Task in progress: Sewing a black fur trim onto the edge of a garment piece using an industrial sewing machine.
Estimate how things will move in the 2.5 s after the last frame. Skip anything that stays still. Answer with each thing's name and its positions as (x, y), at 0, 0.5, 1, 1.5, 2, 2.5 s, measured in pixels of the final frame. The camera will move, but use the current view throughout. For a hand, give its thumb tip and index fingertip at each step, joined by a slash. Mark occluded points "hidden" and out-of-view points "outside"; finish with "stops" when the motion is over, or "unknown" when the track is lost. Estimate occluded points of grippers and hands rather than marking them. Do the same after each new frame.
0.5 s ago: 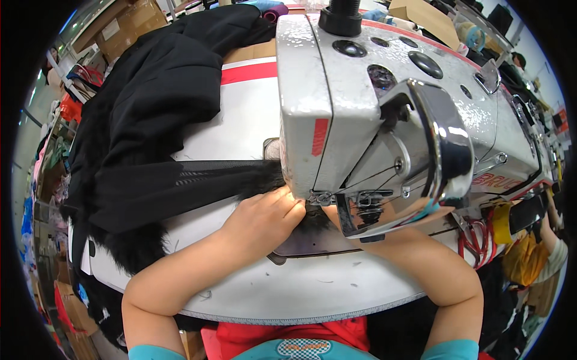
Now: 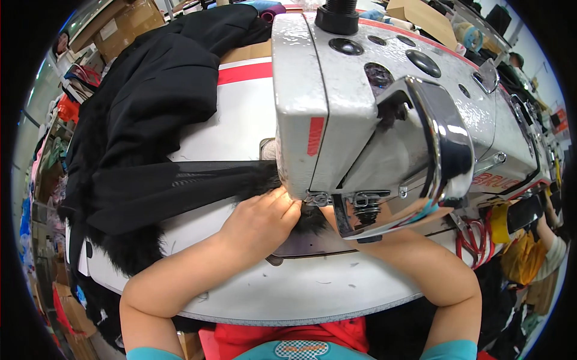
left hand: (287, 218)/(291, 206) (288, 215)/(290, 206) (288, 223)/(293, 213) (285, 217)/(291, 207) (281, 228)/(294, 209) (280, 232)/(287, 215)
right hand: (328, 214)/(324, 207) (334, 214)/(332, 215) (338, 211)/(341, 212) (334, 203)/(330, 189) (328, 225)/(324, 216) (326, 222)/(325, 215)

